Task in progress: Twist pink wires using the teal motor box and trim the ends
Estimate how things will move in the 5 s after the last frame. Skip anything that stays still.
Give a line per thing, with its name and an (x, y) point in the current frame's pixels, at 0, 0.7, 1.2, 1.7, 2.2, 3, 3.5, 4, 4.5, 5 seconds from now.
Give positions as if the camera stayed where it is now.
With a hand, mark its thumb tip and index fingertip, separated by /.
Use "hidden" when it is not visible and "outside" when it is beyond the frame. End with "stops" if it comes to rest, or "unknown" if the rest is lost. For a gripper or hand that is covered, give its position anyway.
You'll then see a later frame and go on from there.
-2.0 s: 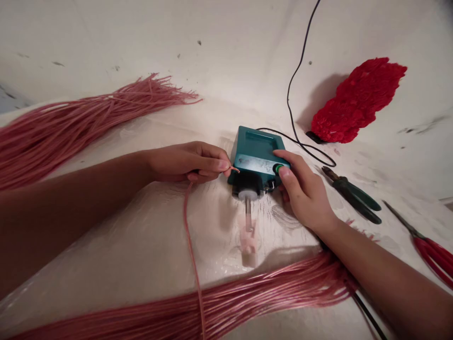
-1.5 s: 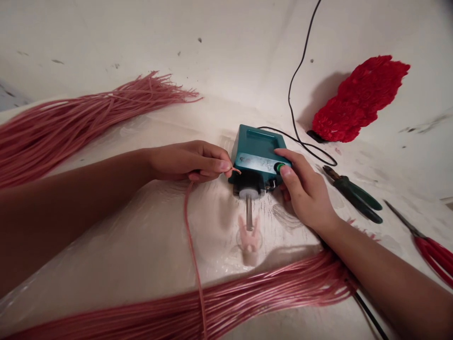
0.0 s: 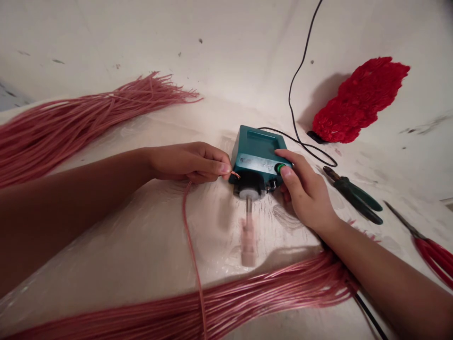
left hand: (231, 171)/(224, 183) (232, 168)/(218, 179) (228, 167)/(216, 173) (231, 173)/(217, 182) (232, 176)/(221, 185) (234, 172)/(225, 184) (232, 171)/(225, 183) (233, 174)/(226, 184) (233, 173)/(223, 184) (233, 174)/(227, 183)

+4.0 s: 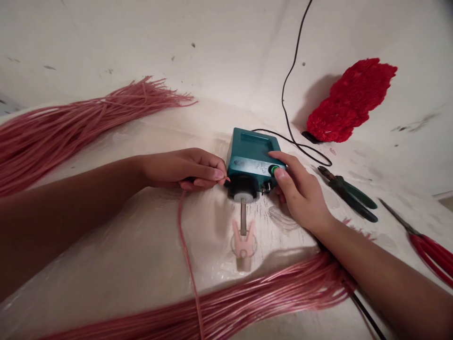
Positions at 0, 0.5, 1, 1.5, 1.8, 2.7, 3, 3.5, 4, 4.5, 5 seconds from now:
left hand: (227, 177)/(220, 187) (227, 177)/(218, 188) (227, 177)/(222, 186) (227, 176)/(220, 186) (228, 176)/(222, 186) (231, 179)/(224, 188) (230, 179)/(224, 188) (223, 171)/(216, 178) (197, 227)/(173, 246) unknown
right hand: (277, 170)/(269, 157) (276, 170)/(269, 156) (277, 170)/(269, 156) (277, 170)/(269, 156) (277, 170)/(269, 156) (276, 170)/(269, 155) (277, 170)/(269, 156) (278, 168)/(267, 155) (268, 179)/(268, 153) (350, 247)/(308, 227) unknown

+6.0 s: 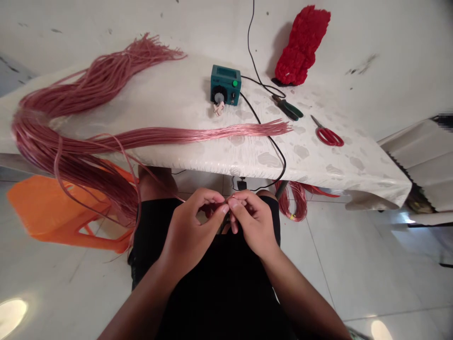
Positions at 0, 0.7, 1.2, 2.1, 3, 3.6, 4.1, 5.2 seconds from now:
single pink wire: (144, 167) (158, 176) (156, 174) (148, 169) (197, 141) (198, 143) (198, 143) (206, 145)
left hand: (224, 206)/(223, 202) (226, 217)/(228, 219) (217, 215)/(218, 219) (222, 206)/(219, 214) (221, 118)/(220, 125) (215, 127)/(216, 128) (211, 126)/(213, 128) (217, 129)/(217, 129)
right hand: (231, 200)/(231, 206) (233, 212)/(232, 216) (237, 210)/(235, 217) (238, 193)/(230, 193) (227, 106)/(225, 111) (223, 119)/(219, 123) (221, 123)/(218, 123) (221, 123)/(219, 124)

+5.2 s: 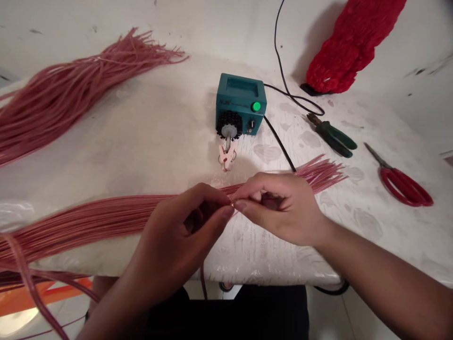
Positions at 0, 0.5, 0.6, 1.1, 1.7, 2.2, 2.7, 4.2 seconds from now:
single pink wire: (202, 279) (203, 281) (203, 281) (200, 274) (153, 258) (173, 199) (175, 187) (183, 191)
left hand: (227, 209)/(229, 208) (231, 212)/(232, 214) (229, 211)/(230, 216) (209, 194)/(211, 205) (211, 121)/(201, 137) (206, 116)/(197, 126) (204, 117)/(199, 124) (211, 123)/(209, 130)
right hand: (237, 206)/(233, 205) (237, 205)/(244, 213) (237, 203)/(247, 212) (246, 182)/(246, 197) (260, 160)/(251, 178) (256, 102)/(251, 99) (257, 105)/(251, 99) (257, 106)/(253, 99)

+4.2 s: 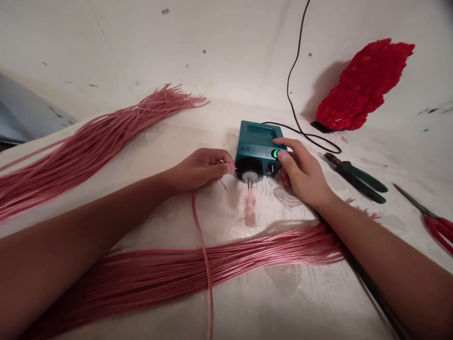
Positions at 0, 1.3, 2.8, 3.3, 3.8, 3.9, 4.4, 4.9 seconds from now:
single pink wire: (202, 244) (204, 244) (203, 240) (202, 242) (204, 246) (206, 246) (212, 249) (214, 250)
left hand: (234, 168)/(231, 175) (236, 171)/(233, 176) (235, 170)/(233, 177) (236, 169)/(231, 176) (244, 156)/(234, 165) (243, 148)/(234, 156) (230, 154)/(221, 164) (236, 151)/(222, 163)

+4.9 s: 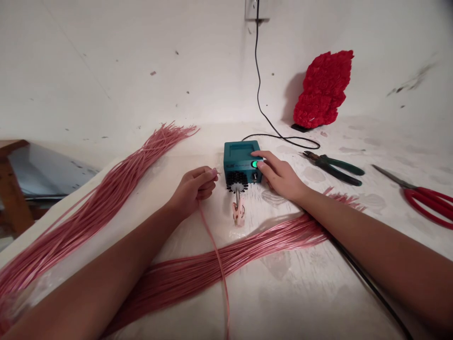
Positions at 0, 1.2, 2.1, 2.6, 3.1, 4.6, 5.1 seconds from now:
single pink wire: (216, 250) outside outside hidden hidden hidden hidden
left hand: (220, 171)/(212, 182) (211, 248)/(219, 271) unknown
right hand: (258, 163)/(252, 156) (270, 163)/(260, 159) unknown

